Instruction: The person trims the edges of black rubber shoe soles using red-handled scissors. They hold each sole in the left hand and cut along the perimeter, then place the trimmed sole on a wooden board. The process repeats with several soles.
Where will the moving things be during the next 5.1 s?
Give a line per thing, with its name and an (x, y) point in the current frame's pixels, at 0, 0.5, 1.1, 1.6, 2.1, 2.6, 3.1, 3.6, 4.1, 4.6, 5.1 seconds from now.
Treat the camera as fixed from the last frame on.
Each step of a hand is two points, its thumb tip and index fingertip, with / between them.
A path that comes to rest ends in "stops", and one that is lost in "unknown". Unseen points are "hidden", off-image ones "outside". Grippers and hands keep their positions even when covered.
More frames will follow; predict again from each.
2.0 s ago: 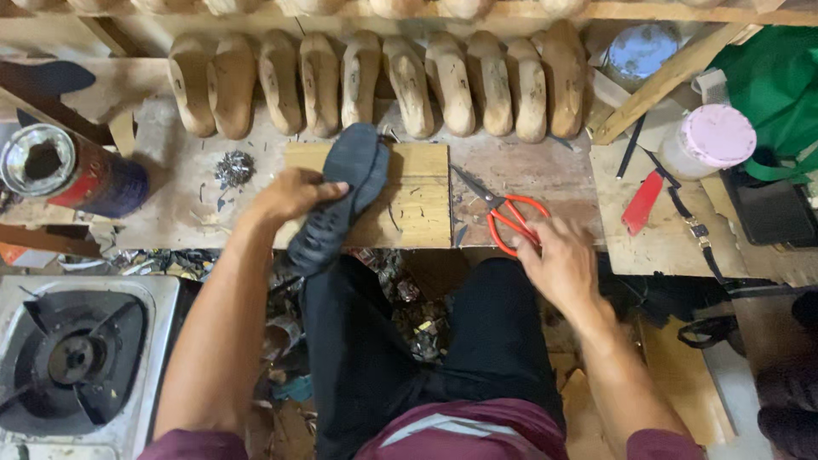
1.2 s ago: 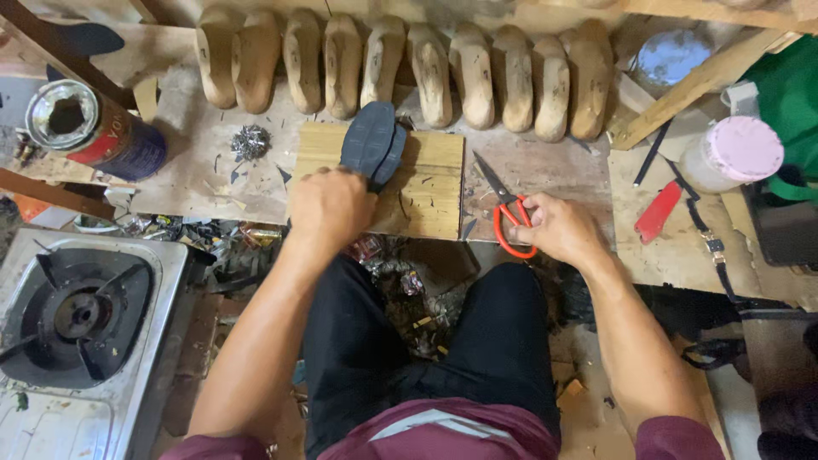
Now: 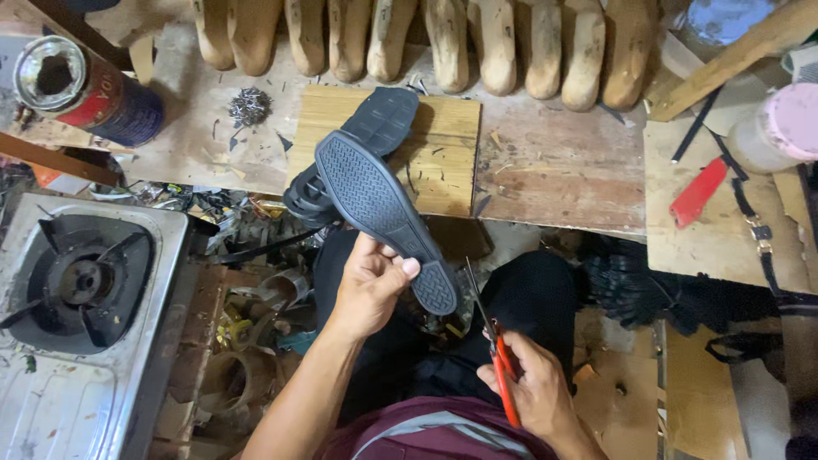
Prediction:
red-handled scissors: (495, 345) (487, 350) (495, 354) (491, 348) (495, 349) (485, 339) (484, 339) (484, 336) (487, 336) (494, 337) (487, 319)
black rubber shoe sole: (385, 220) (385, 231) (383, 238) (425, 256) (402, 231) (431, 265) (432, 267) (431, 265) (430, 265) (420, 255) (429, 262)
left hand: (420, 261)/(409, 213) (414, 273)/(401, 224) (414, 269)/(406, 233) (441, 289)/(441, 251) (419, 254)/(418, 223) (441, 287)/(445, 255) (441, 290)/(445, 259) (439, 290)/(443, 259) (436, 291)/(438, 261) (406, 245)/(406, 220) (422, 261)/(422, 231)
right hand: (481, 366)/(491, 341) (469, 376)/(491, 348) (479, 378)/(492, 350) (470, 368)/(487, 349) (478, 370)/(479, 338) (470, 356)/(484, 335) (473, 344)/(482, 334) (474, 345)/(484, 330) (477, 344)/(486, 331) (467, 352)/(487, 344) (461, 341)/(491, 307)

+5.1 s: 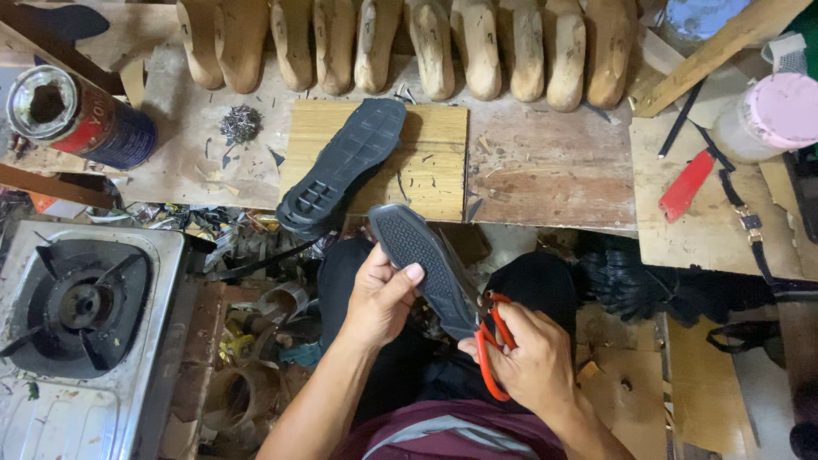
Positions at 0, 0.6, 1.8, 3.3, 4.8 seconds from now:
red-handled scissors: (486, 322) (487, 324) (491, 325) (508, 341) (513, 342)
black rubber shoe sole: (426, 268) (428, 279) (422, 276) (416, 299) (417, 310)
left hand: (418, 268)/(417, 238) (422, 284)/(424, 248) (411, 273)/(423, 253) (405, 298)/(420, 282) (404, 311)/(420, 302)
right hand: (462, 345)/(489, 310) (462, 349)/(492, 319) (473, 351)/(492, 327) (488, 376)/(515, 341) (499, 380)/(521, 346)

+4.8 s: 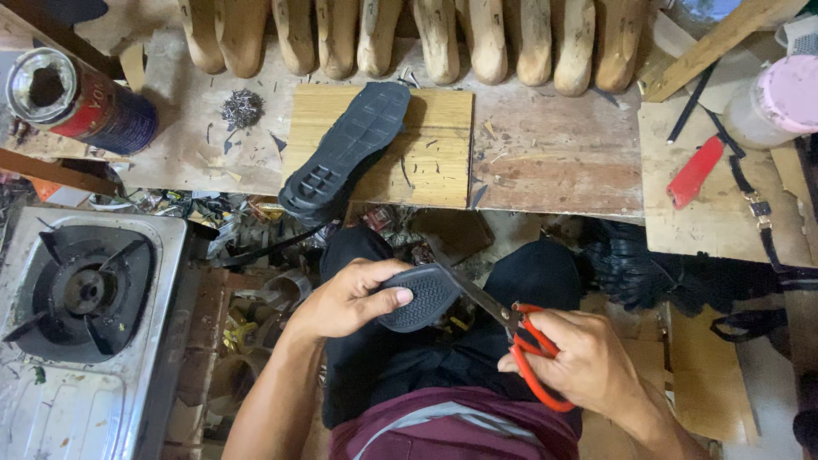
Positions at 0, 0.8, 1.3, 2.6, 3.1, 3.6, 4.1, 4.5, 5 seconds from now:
red-handled scissors: (516, 328) (494, 328) (511, 334) (504, 319) (500, 325) (506, 342) (504, 343) (504, 340) (508, 338)
black rubber shoe sole: (421, 296) (424, 281) (415, 284) (391, 228) (393, 232) (380, 234) (394, 245) (396, 247) (405, 255)
left hand: (408, 297)/(423, 288) (414, 278)/(425, 259) (403, 285)/(416, 267) (410, 254)/(397, 216) (406, 258)/(392, 223) (395, 265)/(384, 225) (405, 279)/(396, 231) (407, 283)/(398, 232) (409, 292)/(412, 249)
right hand: (502, 366)/(525, 333) (473, 354)/(494, 314) (497, 363)/(518, 340) (479, 345)/(506, 311) (471, 346)/(502, 313) (485, 373)/(512, 343) (483, 373)/(509, 344) (484, 371)/(512, 346) (492, 371)/(518, 343)

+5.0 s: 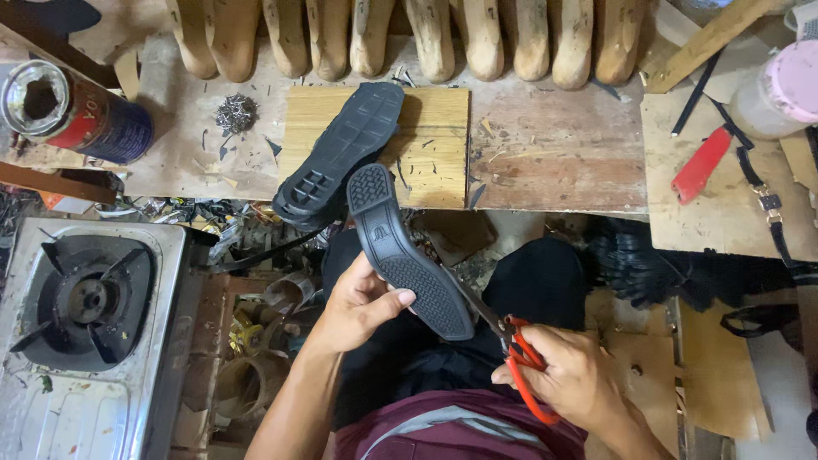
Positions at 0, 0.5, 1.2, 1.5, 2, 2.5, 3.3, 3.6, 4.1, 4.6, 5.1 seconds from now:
red-handled scissors: (510, 340) (497, 353) (481, 324) (485, 322) (513, 343) (518, 349) (522, 353) (533, 339) (500, 326) (504, 314) (522, 321)
black rubber shoe sole: (403, 258) (422, 286) (440, 303) (442, 304) (420, 301) (416, 302) (413, 312) (412, 284) (397, 315) (411, 345) (394, 361)
left hand: (408, 295)/(410, 252) (388, 256)/(395, 232) (427, 298)/(438, 274) (431, 298)/(440, 275) (410, 306)/(427, 272) (405, 310)/(420, 277) (405, 323)/(415, 296) (405, 289)/(418, 250) (366, 255)/(422, 248) (401, 270)/(447, 297) (402, 280)/(441, 309)
right hand: (494, 374)/(520, 345) (478, 361)/(503, 355) (456, 350)/(477, 301) (456, 352)/(484, 313) (496, 382)/(521, 344) (506, 389)/(522, 346) (515, 394)/(539, 358) (521, 362)/(537, 343) (483, 348)/(506, 323) (488, 341)/(521, 306) (513, 352)/(535, 311)

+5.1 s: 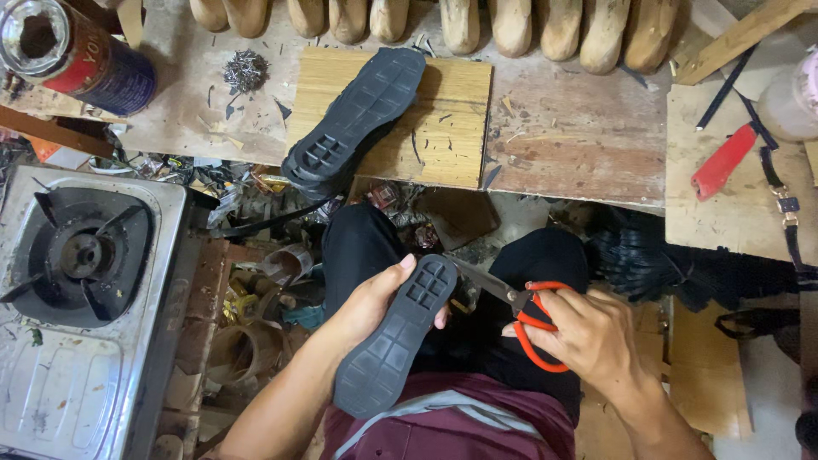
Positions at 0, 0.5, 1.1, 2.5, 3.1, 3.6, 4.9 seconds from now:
red-handled scissors: (524, 307) (493, 309) (482, 312) (479, 305) (479, 304) (486, 311) (480, 313)
black rubber shoe sole: (396, 336) (484, 206) (566, 144) (572, 140) stops
black rubber shoe sole: (357, 118) (357, 118) (357, 118) (373, 142) outside (360, 202) (360, 229)
left hand: (408, 257)/(445, 289) (459, 246)/(417, 195) (513, 209)/(506, 179) (325, 173)/(349, 154) outside (373, 226)/(361, 193) (382, 249)/(364, 220)
right hand: (513, 336)/(539, 298) (479, 318)/(501, 312) (467, 310)/(488, 302) (470, 307)/(488, 299) (467, 307)/(491, 305) (472, 325)/(485, 314) (454, 339)/(477, 303)

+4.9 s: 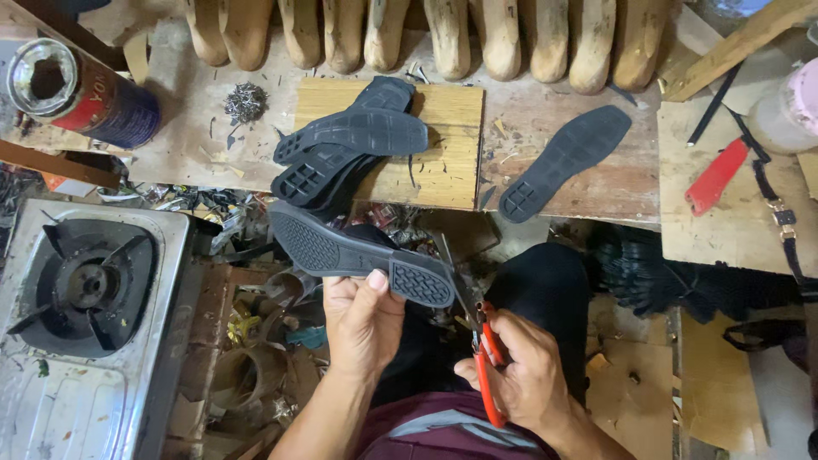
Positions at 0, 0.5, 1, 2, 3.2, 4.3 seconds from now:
red-handled scissors: (481, 335) (501, 360) (505, 370) (500, 380) (497, 363) (493, 342)
black rubber shoe sole: (358, 256) (336, 243) (362, 243) (360, 243) (411, 268) (435, 304)
left hand: (380, 274)/(362, 246) (378, 281)/(362, 253) (395, 286)/(384, 253) (384, 272)/(375, 243) (406, 279)/(416, 254) (438, 320)/(440, 296)
right hand: (456, 362)/(477, 325) (484, 394)/(511, 360) (491, 402)/(512, 373) (496, 399)/(479, 376) (482, 385)/(489, 359) (474, 368)/(496, 339)

